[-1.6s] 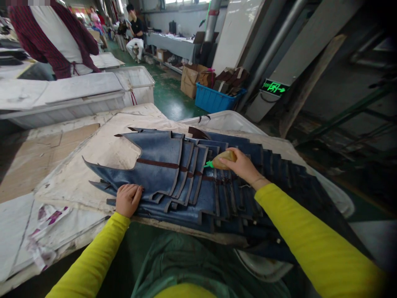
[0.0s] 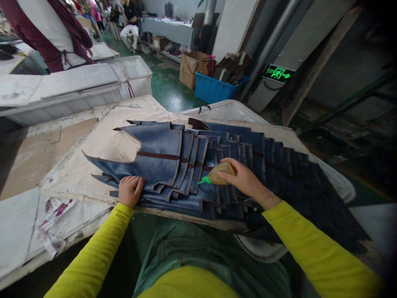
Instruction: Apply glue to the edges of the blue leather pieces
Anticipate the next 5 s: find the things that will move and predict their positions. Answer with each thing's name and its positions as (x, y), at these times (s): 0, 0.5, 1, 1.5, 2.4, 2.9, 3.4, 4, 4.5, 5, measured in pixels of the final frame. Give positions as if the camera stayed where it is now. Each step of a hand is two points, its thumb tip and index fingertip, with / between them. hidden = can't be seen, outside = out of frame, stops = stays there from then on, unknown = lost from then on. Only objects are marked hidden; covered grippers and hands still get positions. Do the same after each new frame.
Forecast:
glue squeeze bottle with green nozzle: (220, 173) (217, 179) (217, 167) (219, 163) (220, 152) (223, 138) (224, 144) (216, 136) (212, 150) (212, 155)
right hand: (219, 174)/(221, 163) (216, 179)/(218, 166) (215, 170)/(219, 156) (216, 166)/(220, 152) (217, 155)/(223, 143) (220, 141)/(228, 128) (222, 146)/(229, 135) (214, 136)/(222, 126) (210, 149)/(215, 141) (210, 152)/(214, 146)

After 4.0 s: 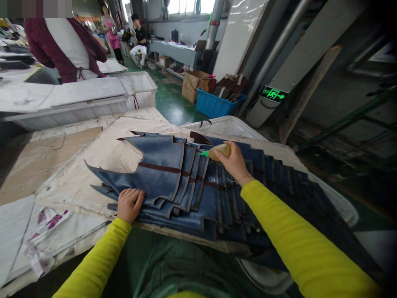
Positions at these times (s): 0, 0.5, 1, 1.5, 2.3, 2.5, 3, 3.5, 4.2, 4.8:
glue squeeze bottle with green nozzle: (218, 152) (214, 166) (213, 171) (212, 178) (212, 195) (212, 197) (209, 199) (209, 189) (208, 177) (209, 160)
right hand: (216, 152)/(223, 143) (212, 165)/(216, 157) (212, 168)/(216, 162) (210, 177)/(213, 167) (211, 191)/(211, 183) (211, 193)/(211, 183) (208, 198)/(208, 187) (207, 190)/(209, 177) (206, 182)/(207, 169) (207, 164)/(209, 152)

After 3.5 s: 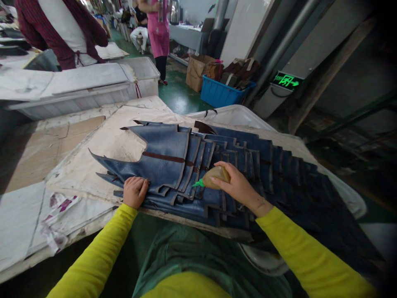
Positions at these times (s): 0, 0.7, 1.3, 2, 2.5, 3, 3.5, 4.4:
glue squeeze bottle with green nozzle: (215, 178) (214, 166) (215, 149) (220, 139) (216, 138) (213, 153) (212, 157) (206, 179)
right hand: (212, 178)/(214, 166) (211, 171)/(213, 157) (212, 152)/(216, 140) (218, 139)/(226, 130) (214, 137)/(221, 129) (211, 151)/(215, 143) (210, 154)/(214, 148) (205, 175)/(206, 167)

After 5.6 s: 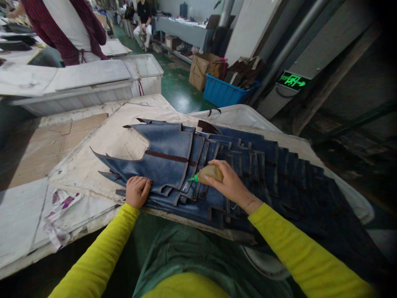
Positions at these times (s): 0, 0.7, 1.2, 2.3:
glue squeeze bottle with green nozzle: (209, 175) (213, 161) (213, 151) (217, 143)
right hand: (207, 177)/(209, 164) (210, 164)/(213, 153) (210, 154)/(213, 144) (216, 140)/(222, 135)

